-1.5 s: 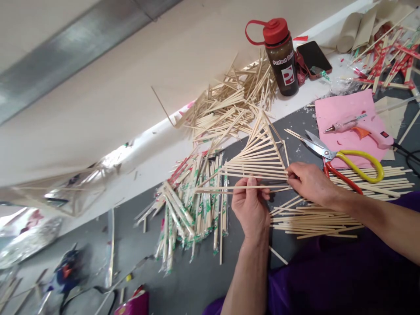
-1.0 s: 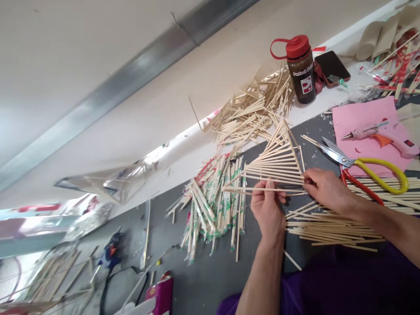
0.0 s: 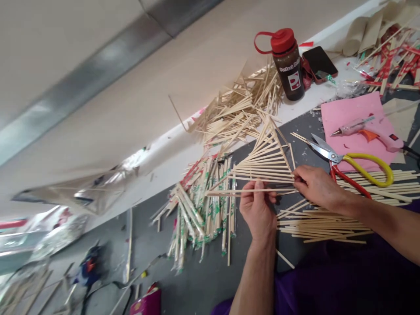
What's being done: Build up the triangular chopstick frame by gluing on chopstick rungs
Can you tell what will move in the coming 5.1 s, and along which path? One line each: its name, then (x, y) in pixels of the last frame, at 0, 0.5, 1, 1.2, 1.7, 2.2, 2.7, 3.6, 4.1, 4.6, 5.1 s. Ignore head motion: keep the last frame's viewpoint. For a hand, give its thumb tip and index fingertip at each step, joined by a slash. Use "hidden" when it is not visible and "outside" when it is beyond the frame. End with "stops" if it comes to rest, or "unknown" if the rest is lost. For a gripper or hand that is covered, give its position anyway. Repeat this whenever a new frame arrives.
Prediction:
right hand: (298, 182)/(295, 184) (298, 181)/(295, 183) (299, 183)/(296, 184) (299, 183)/(295, 183) (298, 184)/(297, 186) (298, 186)/(298, 190) (298, 187)/(296, 191) (298, 185)/(297, 187) (297, 181)/(295, 185) (285, 187)/(279, 186) (281, 184)/(283, 186)

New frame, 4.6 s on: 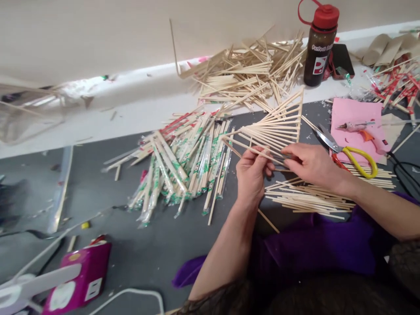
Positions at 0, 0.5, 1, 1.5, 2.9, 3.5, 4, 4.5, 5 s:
bare wooden chopstick: (257, 152) (263, 155) (306, 162) (299, 190) hidden hidden hidden hidden hidden
bare wooden chopstick: (283, 183) (283, 183) (283, 183) (283, 183) (283, 183) (272, 184) (287, 185) (288, 190) (260, 186)
left hand: (271, 150)/(267, 154) (273, 152)/(271, 149) (281, 162)/(278, 156) (279, 158)/(275, 157) (297, 251)/(304, 247) (245, 196)/(244, 197) (254, 202)/(257, 204) (264, 194)/(255, 194) (262, 182)/(254, 184)
right hand: (288, 159)/(281, 158) (287, 154)/(287, 158) (310, 176)/(312, 180) (317, 202)/(319, 205) (328, 216)/(329, 222) (324, 214)/(326, 219) (323, 185)/(316, 173) (327, 188)/(324, 193) (301, 196)/(300, 203)

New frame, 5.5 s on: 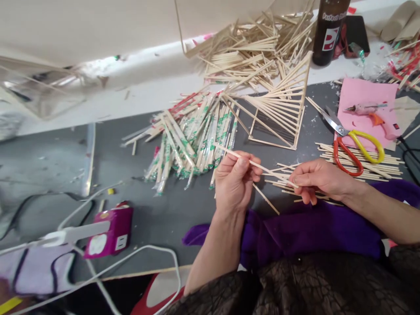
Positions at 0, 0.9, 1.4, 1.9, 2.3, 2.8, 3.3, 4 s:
bare wooden chopstick: (257, 165) (258, 165) (259, 170) (259, 185) (277, 194) (281, 195) (285, 195) (281, 199)
left hand: (249, 158)/(247, 159) (254, 159)/(252, 160) (251, 160)/(250, 160) (265, 166)/(264, 170) (289, 178)/(281, 182) (295, 179)/(286, 185) (296, 178)/(288, 189) (280, 177)/(288, 188)
right hand: (289, 183)/(291, 186) (297, 185)/(292, 192) (293, 194)/(290, 197) (298, 168)/(300, 174) (294, 163)/(291, 161) (293, 161)/(288, 162) (296, 160)/(291, 165) (301, 161)/(297, 163)

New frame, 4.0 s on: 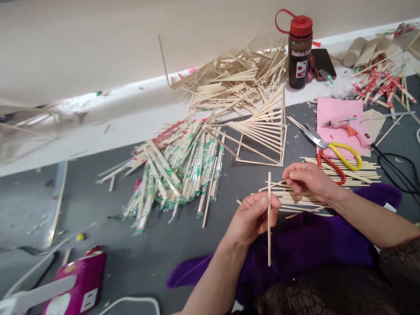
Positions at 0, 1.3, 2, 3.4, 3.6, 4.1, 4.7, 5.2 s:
bare wooden chopstick: (270, 219) (264, 203) (258, 147) (241, 147) stops
left hand: (268, 196)/(278, 206) (257, 187)/(263, 190) (211, 156)/(208, 145) (222, 140)/(213, 123) (223, 139)/(214, 122) (220, 140)/(214, 124) (224, 137)/(216, 121) (224, 138)/(216, 121)
right hand: (288, 177)/(285, 179) (312, 110)/(306, 114) (287, 169)/(280, 169) (281, 159)/(277, 162) (280, 159)/(276, 163) (280, 159)/(273, 162) (281, 159)/(280, 159) (282, 159)/(283, 157)

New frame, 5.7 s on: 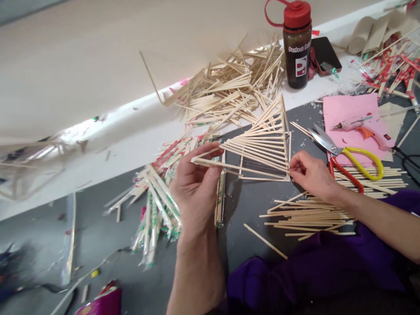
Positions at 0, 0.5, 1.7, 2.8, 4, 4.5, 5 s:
left hand: (224, 162)/(212, 146) (221, 163)/(210, 146) (221, 164)/(206, 148) stops

